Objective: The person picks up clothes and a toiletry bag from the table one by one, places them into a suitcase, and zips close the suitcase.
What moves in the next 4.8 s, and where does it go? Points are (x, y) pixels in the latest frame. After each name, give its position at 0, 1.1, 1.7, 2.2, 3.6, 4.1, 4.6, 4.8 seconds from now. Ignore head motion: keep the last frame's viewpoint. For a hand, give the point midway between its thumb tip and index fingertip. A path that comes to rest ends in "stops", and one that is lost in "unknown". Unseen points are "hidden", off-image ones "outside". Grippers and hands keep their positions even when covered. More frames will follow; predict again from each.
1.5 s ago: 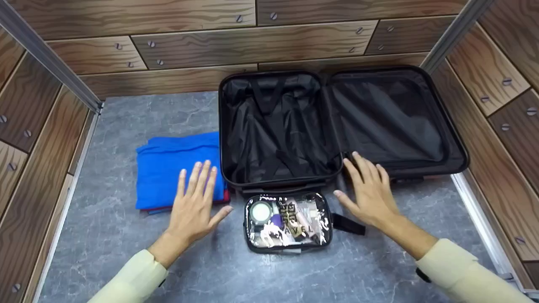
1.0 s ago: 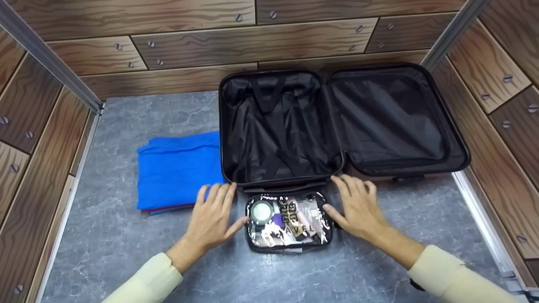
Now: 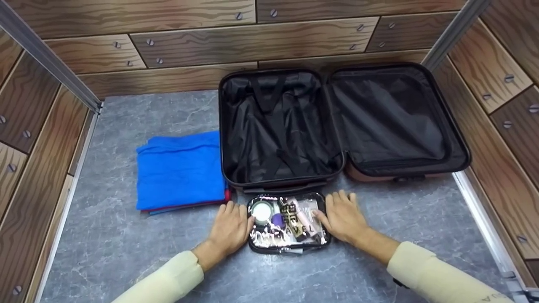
clear toiletry bag with black trim: (288, 222) (287, 222) (290, 215) (289, 186) (280, 154) stops
left hand: (256, 219) (255, 219) (253, 215) (249, 187) (247, 155) (250, 154) (254, 152) (254, 150)
right hand: (328, 210) (330, 214) (337, 203) (342, 175) (323, 143) stops

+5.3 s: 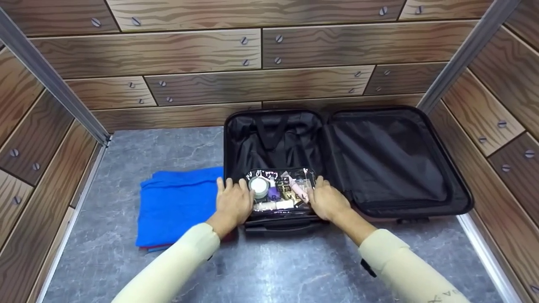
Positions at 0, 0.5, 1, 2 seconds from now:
clear toiletry bag with black trim: (280, 192) (280, 189) (279, 182) (279, 168)
left hand: (257, 189) (257, 189) (257, 181) (256, 168)
right hand: (321, 185) (321, 183) (319, 177) (315, 165)

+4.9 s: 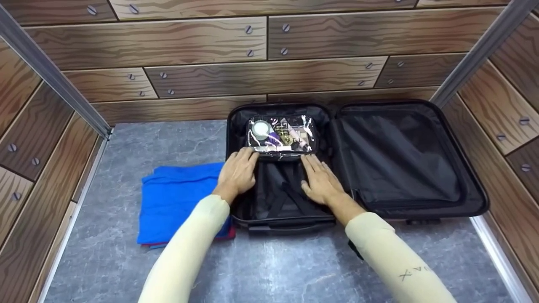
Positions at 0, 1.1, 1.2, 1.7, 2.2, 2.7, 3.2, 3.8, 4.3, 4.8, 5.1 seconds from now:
folded bright blue T-shirt: (184, 202) (184, 202) (184, 202) (184, 202) (184, 202) (184, 202) (184, 202) (186, 202) (176, 207) (172, 209) (171, 209)
left hand: (262, 164) (264, 166) (264, 164) (250, 163) (203, 182) (184, 189) (170, 192) (165, 199) (154, 202) stops
right hand: (310, 171) (306, 172) (306, 170) (300, 178) (262, 194) (226, 205) (208, 217) (212, 212) (204, 216) (203, 222) (202, 222)

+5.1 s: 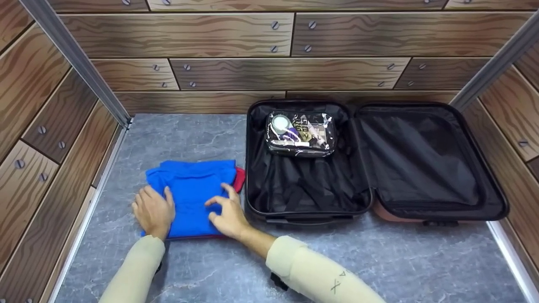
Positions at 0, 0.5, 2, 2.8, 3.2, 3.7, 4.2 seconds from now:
left hand: (171, 192) (170, 192) (183, 189) (164, 197) (165, 196) (164, 197) (159, 191)
right hand: (220, 212) (223, 210) (233, 203) (237, 196) (238, 194) (237, 194) (233, 190)

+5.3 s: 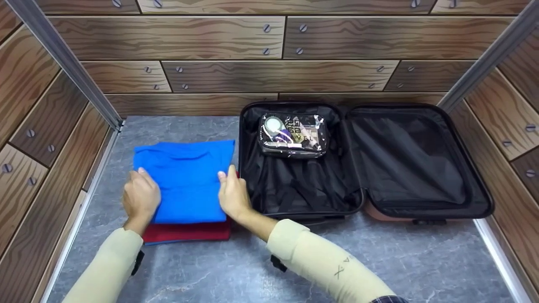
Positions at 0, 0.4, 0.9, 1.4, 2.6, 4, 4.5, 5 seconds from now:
folded bright blue T-shirt: (184, 182) (188, 179) (205, 176) (222, 173) (262, 169) (296, 176) (295, 177) (294, 180)
left hand: (154, 176) (159, 173) (174, 168) (191, 164) (232, 158) (269, 170) (294, 187) (295, 188)
right hand: (232, 178) (238, 173) (254, 171) (270, 170) (309, 163) (338, 171) (313, 181) (313, 183)

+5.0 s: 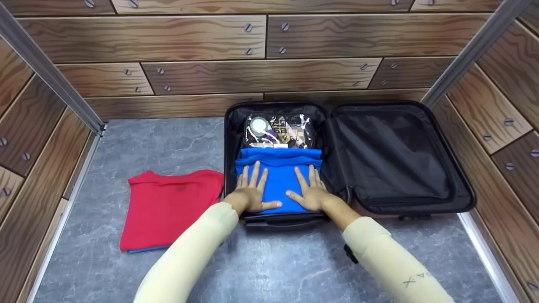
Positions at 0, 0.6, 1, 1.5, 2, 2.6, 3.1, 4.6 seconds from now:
left hand: (282, 189) (282, 188) (282, 189) (271, 179) (227, 168) (179, 179) (165, 184) (148, 201)

